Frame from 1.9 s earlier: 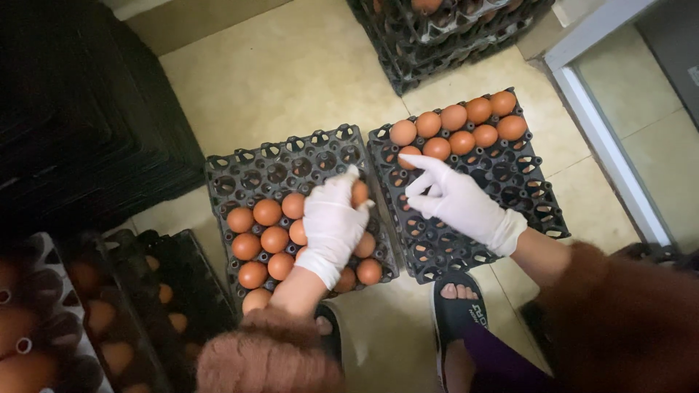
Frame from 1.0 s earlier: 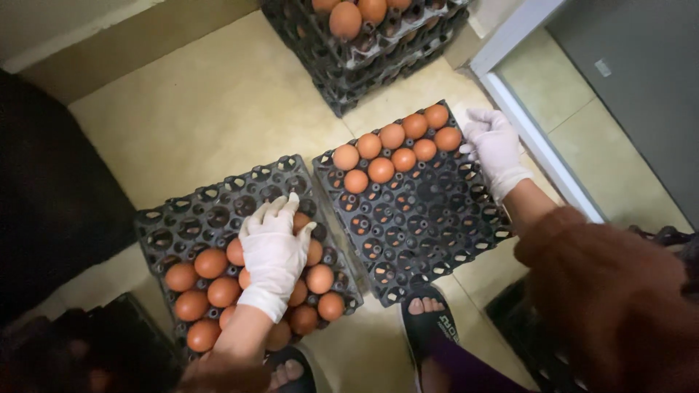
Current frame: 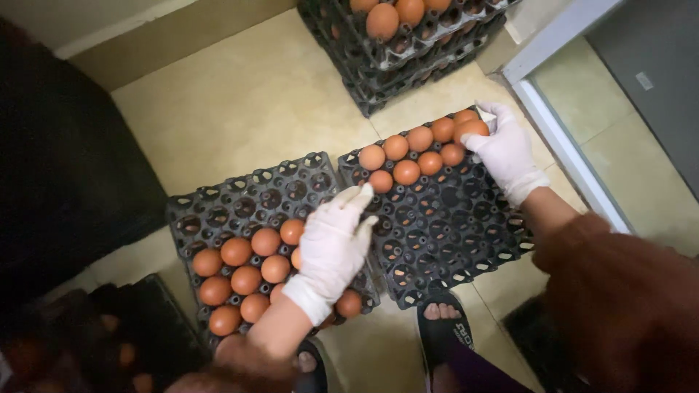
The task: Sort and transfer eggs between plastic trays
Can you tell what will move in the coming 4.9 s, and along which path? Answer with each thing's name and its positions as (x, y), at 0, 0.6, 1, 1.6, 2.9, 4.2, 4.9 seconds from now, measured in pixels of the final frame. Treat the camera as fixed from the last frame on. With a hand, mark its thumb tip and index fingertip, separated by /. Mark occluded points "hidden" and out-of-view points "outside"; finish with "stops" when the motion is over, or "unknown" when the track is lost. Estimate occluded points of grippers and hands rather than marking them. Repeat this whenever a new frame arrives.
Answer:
brown egg: (471, 133) (394, 224) (356, 206) (318, 192) (320, 194) (313, 192) (313, 192)
brown egg: (452, 154) (452, 154) (452, 154) (452, 154) (453, 155) (445, 150) (390, 198)
left hand: (374, 220)/(372, 187) (398, 241)/(392, 201) (366, 217)/(352, 180) (332, 200)/(315, 174) (333, 207)/(318, 176) (353, 206)/(344, 172) (389, 223)/(376, 179)
right hand: (466, 135)/(482, 106) (385, 242)/(378, 188) (389, 225)/(383, 185) (464, 141)/(462, 125) (447, 161)/(454, 144) (441, 158)/(450, 138) (396, 209)/(393, 182)

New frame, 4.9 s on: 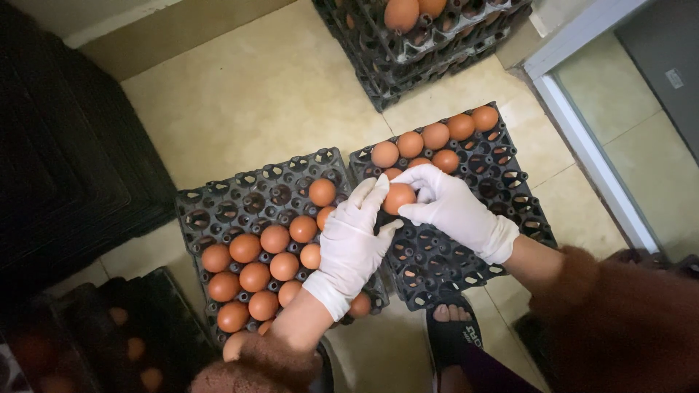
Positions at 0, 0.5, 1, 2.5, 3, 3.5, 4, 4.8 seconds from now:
brown egg: (399, 199) (394, 215) (390, 219) (229, 186) (289, 199) stops
brown egg: (446, 162) (446, 162) (446, 162) (446, 162) (446, 162) (446, 162) (443, 162) (400, 219)
left hand: (397, 225)/(385, 179) (400, 230)/(392, 190) (395, 227)/(390, 191) (248, 176)/(215, 164) (303, 202)/(284, 181) (307, 206)/(291, 189) (326, 204)/(316, 179) (404, 241)/(397, 193)
right hand: (405, 210)/(402, 182) (395, 227)/(394, 200) (385, 231)/(385, 204) (405, 206)/(397, 189) (429, 174)/(427, 164) (478, 151)/(479, 140) (438, 169)/(447, 150) (399, 236)/(391, 187)

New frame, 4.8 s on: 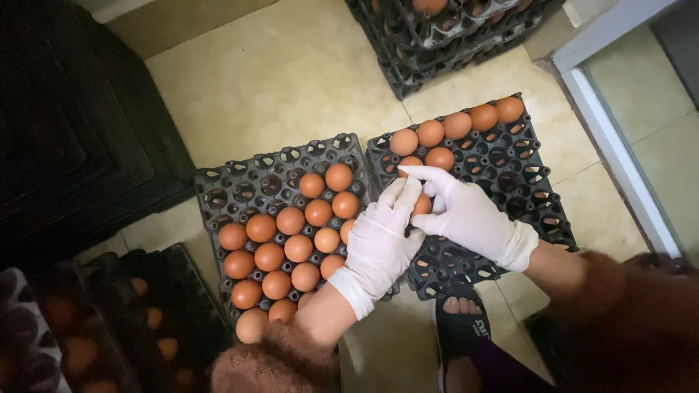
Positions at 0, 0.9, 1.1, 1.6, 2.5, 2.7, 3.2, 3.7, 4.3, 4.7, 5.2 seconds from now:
brown egg: (421, 204) (276, 185) (283, 188) stops
brown egg: (439, 159) (439, 159) (439, 159) (439, 159) (419, 192) (405, 202) (313, 183) (240, 178) (245, 178) (251, 180) (253, 186)
left hand: (421, 229)/(417, 180) (296, 186)/(271, 166) (299, 192)/(276, 172) (300, 191)/(282, 174) (415, 224)/(406, 169) (408, 224)/(404, 183) (337, 185)/(307, 155) (260, 171)/(226, 155) (265, 171)/(231, 156) (270, 176)/(240, 161) (269, 183)/(242, 168)
right hand: (416, 224)/(411, 174) (438, 184)/(433, 157) (456, 174)/(448, 151) (450, 165)/(457, 139) (412, 203)/(413, 153) (398, 218)/(391, 168) (415, 198)/(411, 161) (416, 189)/(419, 160) (407, 184)/(412, 154) stops

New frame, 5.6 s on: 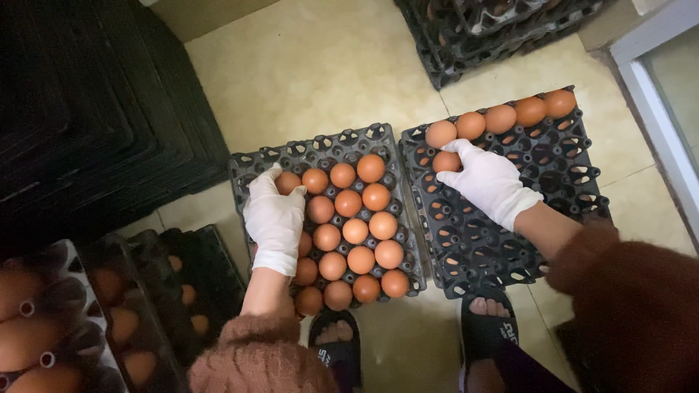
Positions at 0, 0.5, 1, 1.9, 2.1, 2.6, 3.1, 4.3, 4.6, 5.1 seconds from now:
brown egg: (446, 163) (450, 163) (423, 183) (251, 184) (252, 185) (254, 188) (250, 196) stops
brown egg: (441, 134) (441, 134) (441, 134) (441, 134) (441, 134) (435, 132) (442, 130) (246, 151) (251, 157) (250, 159)
left hand: (302, 187)/(279, 169) (325, 180)/(304, 152) (429, 212)/(423, 156) (269, 180)/(241, 166) (268, 184)/(243, 168) (268, 183)/(244, 169) (357, 171)/(346, 137) (267, 153)/(234, 135) (271, 158)/(244, 146) (269, 160)/(246, 152)
right hand: (440, 175)/(449, 150) (447, 165)/(452, 146) (418, 191)/(419, 165) (467, 144)/(465, 127) (485, 135)/(488, 113) (426, 140)/(438, 119) (437, 144)/(442, 94) (411, 144)/(412, 111) (439, 128)/(445, 98) (459, 130)/(461, 102)

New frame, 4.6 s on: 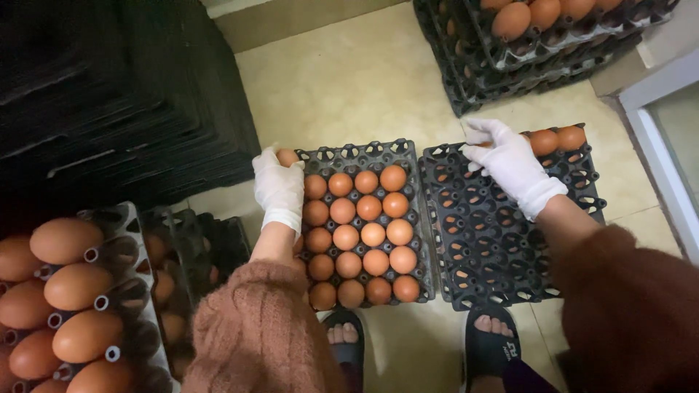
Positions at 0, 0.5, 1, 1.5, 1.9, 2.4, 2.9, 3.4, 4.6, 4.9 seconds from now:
brown egg: (485, 143) (483, 147) (483, 150) (440, 150) (404, 157) (318, 152) (316, 158) hidden (312, 156) (312, 156)
brown egg: (518, 142) (518, 142) (518, 142) (518, 142) (518, 142) (512, 144) (508, 146) (507, 148) (356, 149) (347, 152)
left hand: (302, 162)/(279, 148) (300, 164)/(280, 154) (342, 149)/(320, 121) (438, 185)/(429, 131) (406, 171)/(403, 146) (330, 164)/(312, 142) (322, 172)/(309, 155) (351, 160)/(339, 137) (371, 158)/(349, 126) (358, 164)/(342, 141)
right hand: (461, 149)/(468, 123) (479, 154)/(482, 129) (480, 163)/(480, 134) (421, 163)/(433, 98) (396, 175)/(396, 111) (463, 143)/(466, 112) (506, 154)/(504, 128) (504, 155)/(503, 137) (453, 162)/(462, 114) (527, 125)/(539, 97)

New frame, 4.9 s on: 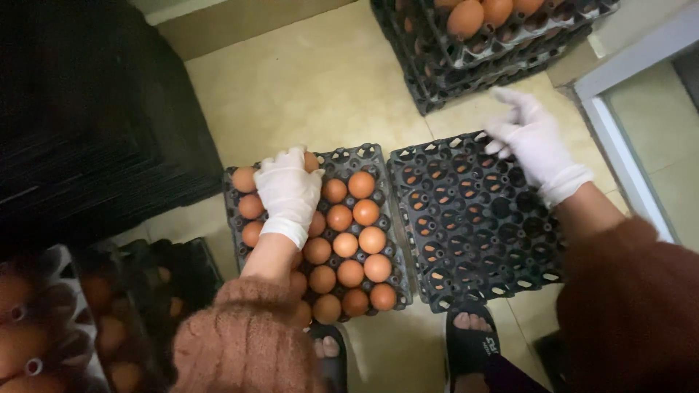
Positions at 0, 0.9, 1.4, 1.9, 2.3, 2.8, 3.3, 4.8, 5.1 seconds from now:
brown egg: (503, 139) (498, 140) (456, 166) (398, 187) (334, 156) (332, 158) (335, 165) hidden hidden
brown egg: (530, 133) (530, 133) (530, 133) (530, 133) (528, 132) (526, 131) (528, 130) (357, 150) (358, 155)
left hand: (324, 173)/(304, 150) (317, 170)/(303, 149) (427, 217)/(424, 164) (403, 197)/(403, 177) (349, 164)/(332, 141) (341, 169)/(325, 150) (350, 171)/(335, 141) (365, 163)/(352, 146) (364, 164)/(354, 155)
right hand: (489, 123)/(498, 94) (501, 150)/(493, 117) (447, 177)/(459, 108) (406, 196)/(404, 134) (479, 139)/(488, 110) (524, 132)/(537, 109) (521, 128)/(528, 115) (541, 151)/(561, 124) (535, 166)/(549, 155)

